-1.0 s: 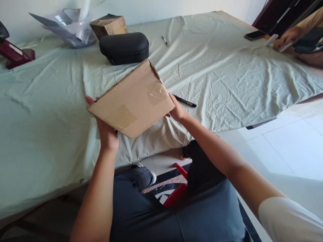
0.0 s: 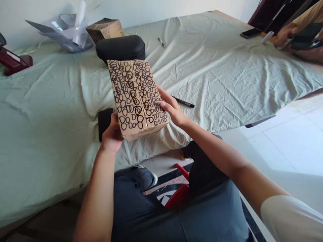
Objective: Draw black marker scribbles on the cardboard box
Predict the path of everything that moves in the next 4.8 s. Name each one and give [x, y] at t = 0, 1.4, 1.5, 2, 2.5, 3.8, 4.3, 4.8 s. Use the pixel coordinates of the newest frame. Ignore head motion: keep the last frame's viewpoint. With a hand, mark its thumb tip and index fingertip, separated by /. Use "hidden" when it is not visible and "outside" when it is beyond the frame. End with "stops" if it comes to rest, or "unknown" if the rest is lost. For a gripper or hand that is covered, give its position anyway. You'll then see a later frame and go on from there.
cardboard box with black scribbles: [137, 99] [137, 99] [133, 103] [135, 98] [141, 94] [131, 105] [144, 95] [134, 99]
left hand: [122, 119]/[121, 120] [117, 117]/[120, 117] [108, 116]/[119, 116] [99, 114]/[115, 113] [133, 123]/[133, 113] unknown
right hand: [157, 99]/[149, 89] [157, 97]/[148, 85] [153, 101]/[145, 88] [153, 92]/[140, 99] [162, 93]/[158, 75] [158, 99]/[143, 103] [167, 93]/[154, 91] [153, 123]/[160, 78]

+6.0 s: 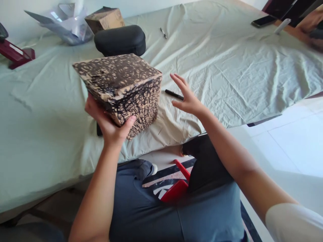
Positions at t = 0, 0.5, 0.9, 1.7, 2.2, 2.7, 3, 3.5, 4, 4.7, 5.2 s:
cardboard box with black scribbles: [123, 91] [116, 88] [114, 89] [121, 88] [131, 87] [133, 90] [138, 91] [140, 90] [142, 91] [142, 91] [139, 90]
black marker: [178, 96] [173, 89] [186, 82] [193, 89] [189, 116] [176, 107] [180, 103] [182, 100] [183, 104] [185, 107] [187, 113]
left hand: [135, 121]/[94, 89] [137, 115]/[91, 84] [140, 116]/[90, 85] [157, 118]/[115, 83] [150, 116]/[124, 82] [158, 116]/[101, 81] [161, 111]/[114, 93] [157, 112]/[126, 92] [158, 112]/[126, 92] [156, 111]/[126, 91] [153, 113]/[117, 87]
right hand: [167, 104]/[165, 78] [171, 90]/[168, 88] [179, 87]/[183, 67] [183, 84]/[180, 86] [164, 104]/[146, 95] [153, 95]/[147, 86] [165, 92]/[159, 85] [167, 88]/[165, 85] [164, 91]/[160, 83] [163, 100]/[159, 90] [166, 101]/[162, 103]

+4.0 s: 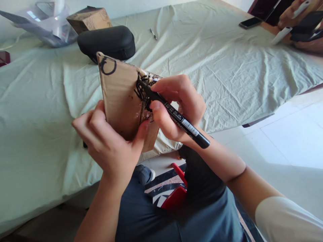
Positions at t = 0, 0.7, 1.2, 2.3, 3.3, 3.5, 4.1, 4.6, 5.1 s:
cardboard box with black scribbles: [129, 99] [129, 100] [125, 98] [131, 88] [130, 88] [129, 91] [127, 92] [125, 91] [121, 88]
black marker: [175, 115] [177, 118] [180, 125] [173, 114] [179, 111] [184, 105] [182, 106] [177, 113] [179, 104]
left hand: [149, 121]/[110, 102] [147, 121]/[110, 101] [144, 122]/[99, 97] [149, 123]/[123, 96] [153, 128]/[127, 103] [148, 128]/[133, 105] [145, 127]/[133, 105] [140, 127]/[127, 104] [138, 127]/[116, 102]
right hand: [152, 102]/[147, 93] [152, 111]/[147, 101] [155, 112]/[151, 115] [148, 102]/[147, 99] [152, 99]/[156, 100] [158, 97]/[164, 101] [159, 102]/[165, 105] [152, 107]/[156, 107] [158, 99]/[162, 100]

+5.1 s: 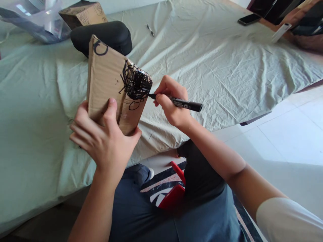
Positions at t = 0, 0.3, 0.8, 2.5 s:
cardboard box with black scribbles: [117, 85] [116, 87] [86, 83] [96, 83]
black marker: [177, 102] [178, 95] [178, 91] [169, 96]
left hand: [135, 126]/[110, 101] [133, 127]/[108, 102] [128, 119]/[82, 106] [130, 123]/[90, 108]
right hand: [155, 96]/[159, 98] [158, 82]/[162, 86] [177, 85]/[172, 80] [173, 97]/[164, 89]

